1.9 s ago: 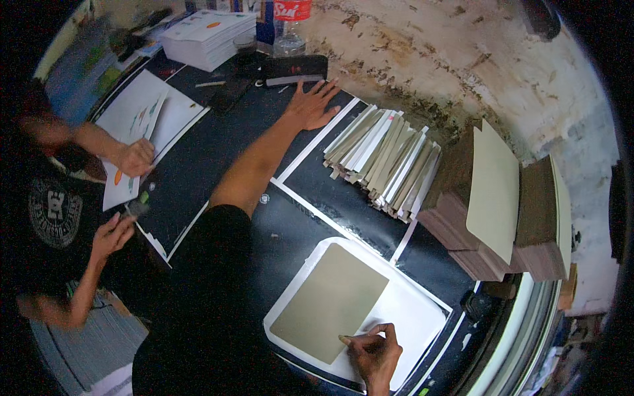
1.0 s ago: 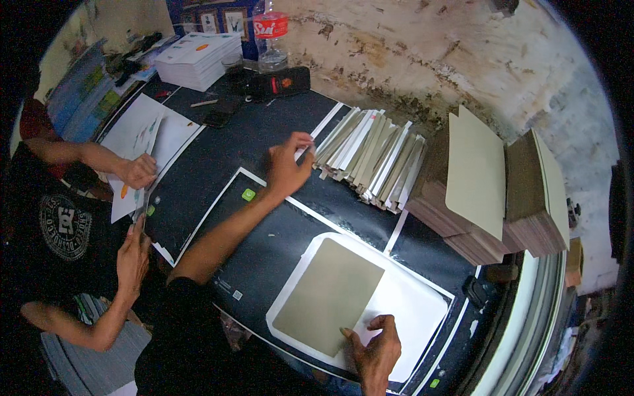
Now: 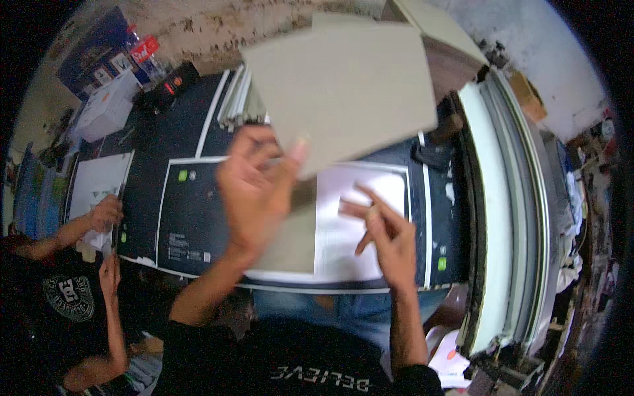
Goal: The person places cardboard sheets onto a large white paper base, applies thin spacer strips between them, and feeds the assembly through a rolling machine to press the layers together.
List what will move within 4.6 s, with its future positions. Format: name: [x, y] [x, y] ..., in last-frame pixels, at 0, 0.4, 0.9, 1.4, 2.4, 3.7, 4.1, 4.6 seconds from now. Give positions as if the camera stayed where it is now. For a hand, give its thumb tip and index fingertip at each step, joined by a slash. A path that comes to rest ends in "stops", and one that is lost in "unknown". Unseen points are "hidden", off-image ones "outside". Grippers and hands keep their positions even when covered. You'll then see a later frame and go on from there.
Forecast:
grey cardboard sheet: [342, 94] [381, 187] [368, 218] [370, 216] [369, 222] stops
left hand: [296, 150]/[282, 136] [343, 231]/[334, 189] [334, 268]/[331, 234] [334, 267]/[331, 233] [336, 270]/[340, 191] [336, 269]/[341, 192] [336, 262]/[341, 192] [204, 116]/[188, 104]
right hand: [360, 208]/[358, 189] [407, 227]/[406, 223] [396, 248]/[407, 239] [395, 249]/[406, 243] [396, 252]/[406, 247] [372, 262]/[382, 203] [379, 236]/[401, 191] [444, 222]/[447, 215]

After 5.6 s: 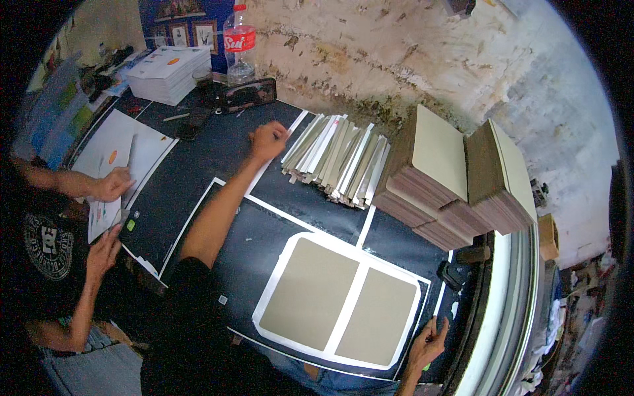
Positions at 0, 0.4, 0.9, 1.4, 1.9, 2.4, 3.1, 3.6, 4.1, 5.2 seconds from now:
white spacer strip: hidden hidden [288, 130] [300, 135] [391, 327] [367, 316] [350, 309] stops
left hand: [302, 138]/[297, 135] [306, 146]/[298, 141] [295, 149]/[288, 146] [280, 156]/[272, 153] [335, 331]/[338, 323] [348, 293]/[357, 274] [350, 312]/[366, 279] [351, 309]/[368, 277] [349, 315]/[370, 278] [350, 315]/[368, 277]
right hand: [436, 328]/[449, 324] [427, 342]/[437, 337] [423, 358]/[439, 354] [420, 354]/[435, 351] [351, 340]/[352, 332] [354, 342]/[355, 337] [341, 336]/[340, 333] [347, 338]/[346, 339] stops

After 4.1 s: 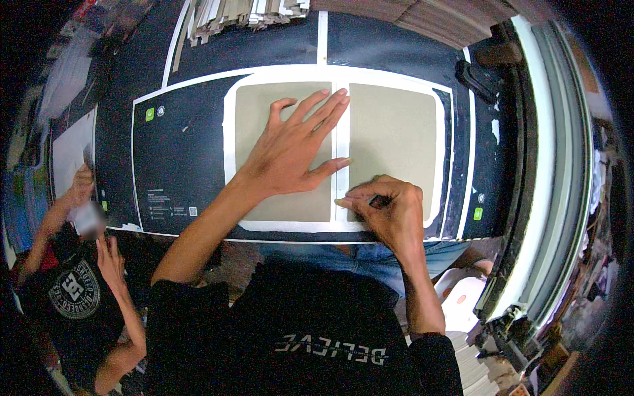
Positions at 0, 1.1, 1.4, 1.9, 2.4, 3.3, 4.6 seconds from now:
left hand: [345, 162]/[348, 100] [346, 161]/[346, 100] [340, 152]/[344, 100] [339, 150]/[341, 99] [308, 116]/[308, 90] unknown
right hand: [349, 201]/[354, 196] [351, 199]/[352, 193] [347, 218]/[357, 195] [348, 218]/[359, 196] [351, 208]/[363, 195] [364, 190]/[366, 189] [365, 190]/[368, 189]

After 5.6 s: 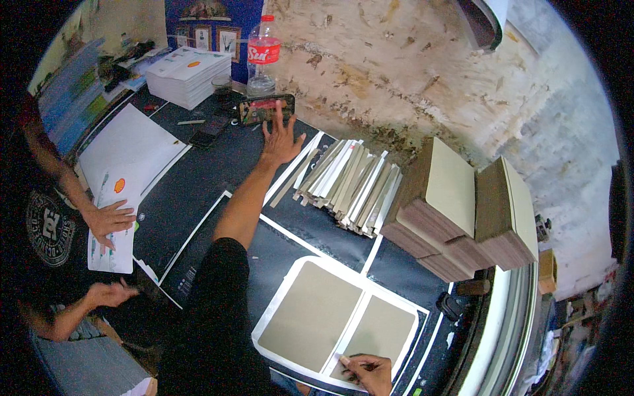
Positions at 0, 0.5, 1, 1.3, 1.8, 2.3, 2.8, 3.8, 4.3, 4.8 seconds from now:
right hand: [344, 359]/[345, 361] [556, 336]/[535, 260] [589, 305]/[569, 231] [589, 305]/[574, 237] [567, 295]/[547, 240] [503, 281]/[477, 241] [472, 273]/[449, 240] [334, 361]/[373, 328] [325, 364]/[370, 329] [356, 349]/[384, 327]

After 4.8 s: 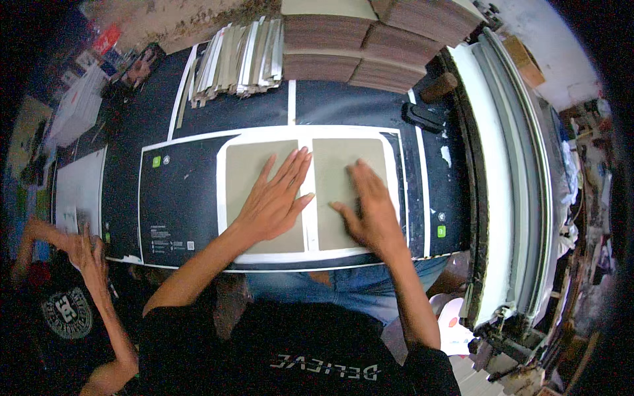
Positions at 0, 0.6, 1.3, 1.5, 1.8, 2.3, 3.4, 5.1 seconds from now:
grey cardboard sheet: [351, 193] [340, 219] stops
white spacer strip: [309, 195] [297, 216] stops
large white paper base: [309, 195] [298, 217] stops
grey cardboard sheet: [265, 196] [253, 215] stops
left hand: [306, 197]/[306, 157] [366, 187]/[372, 146] [364, 160]/[368, 156] [358, 162]/[366, 161] [356, 164]/[368, 161] [358, 162]/[367, 158] [359, 162]/[377, 140] [361, 161]/[384, 140]
right hand: [337, 208]/[351, 169] [378, 174]/[382, 156] [378, 166]/[379, 160] [378, 165]/[379, 159] [376, 160]/[379, 158] [379, 163]/[379, 159] stops

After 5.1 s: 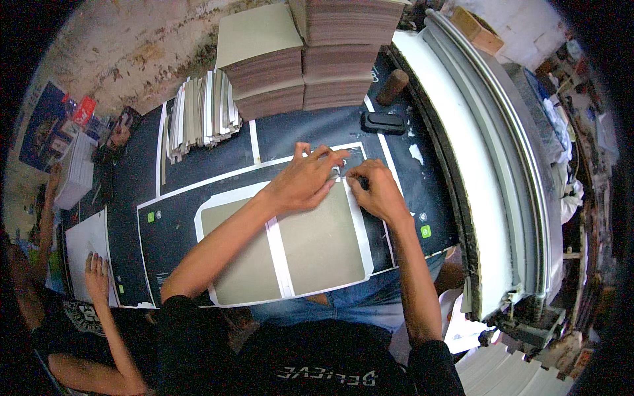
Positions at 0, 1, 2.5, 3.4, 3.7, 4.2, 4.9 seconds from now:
left hand: [330, 181]/[346, 155] [342, 187]/[349, 158] [337, 211]/[336, 171] [231, 228]/[191, 192] [233, 226]/[200, 190] [235, 227]/[210, 201] [223, 221]/[198, 203]
right hand: [354, 179]/[352, 174] [361, 181]/[362, 175] [355, 199]/[370, 149] [295, 227]/[283, 215] [249, 241]/[240, 228] [252, 242]/[241, 228] [248, 245]/[232, 216]

